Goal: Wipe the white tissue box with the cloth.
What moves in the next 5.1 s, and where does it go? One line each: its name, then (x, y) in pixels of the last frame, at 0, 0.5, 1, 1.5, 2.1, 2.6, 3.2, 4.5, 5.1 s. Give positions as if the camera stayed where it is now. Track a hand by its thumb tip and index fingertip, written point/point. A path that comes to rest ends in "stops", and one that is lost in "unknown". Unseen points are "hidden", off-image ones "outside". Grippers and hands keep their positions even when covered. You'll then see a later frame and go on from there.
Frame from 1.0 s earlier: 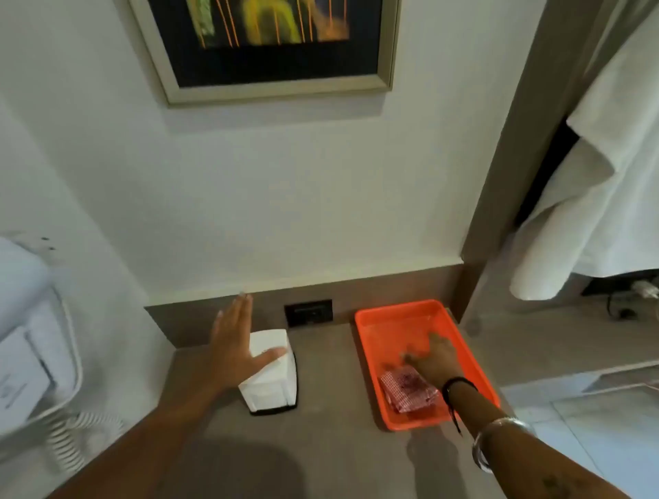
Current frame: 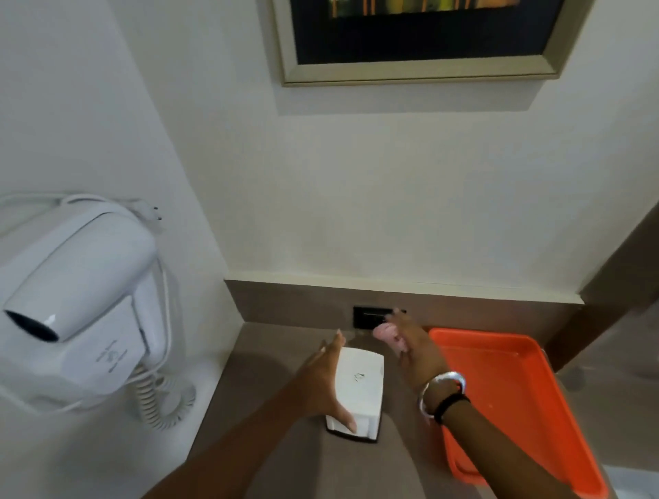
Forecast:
red and white checkered cloth: (388, 335) (359, 370) (361, 359) (381, 395) (415, 400) (389, 411) (405, 446) (336, 425) (329, 428)
white tissue box: (357, 393) (346, 397) (348, 396) (353, 394) (374, 395) (387, 389) (385, 392) (330, 396) (329, 394)
left hand: (363, 427)/(338, 331) (360, 419)/(341, 329) (356, 425)/(343, 334) (358, 426)/(344, 334) (371, 442)/(369, 342) (376, 444)/(365, 345) (372, 440)/(365, 339) (349, 348)/(304, 342) (347, 344)/(310, 348)
right hand: (400, 348)/(386, 322) (345, 412)/(344, 362) (340, 390)/(347, 346) (388, 421)/(365, 379) (408, 392)/(402, 387) (384, 400)/(383, 388) (423, 430)/(403, 427) (349, 396)/(355, 393) (327, 400)/(335, 401)

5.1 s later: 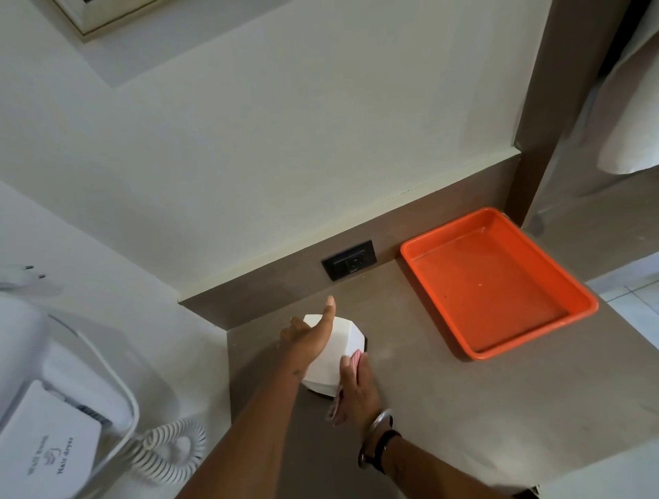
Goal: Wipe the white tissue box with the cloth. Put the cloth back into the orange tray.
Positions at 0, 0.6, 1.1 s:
red and white checkered cloth: (347, 383) (419, 388) (484, 302)
left hand: (329, 300)/(299, 322) (334, 301)/(291, 322) (353, 361)/(304, 324)
right hand: (332, 360)/(343, 356) (439, 369)/(406, 365) (494, 303)/(500, 295)

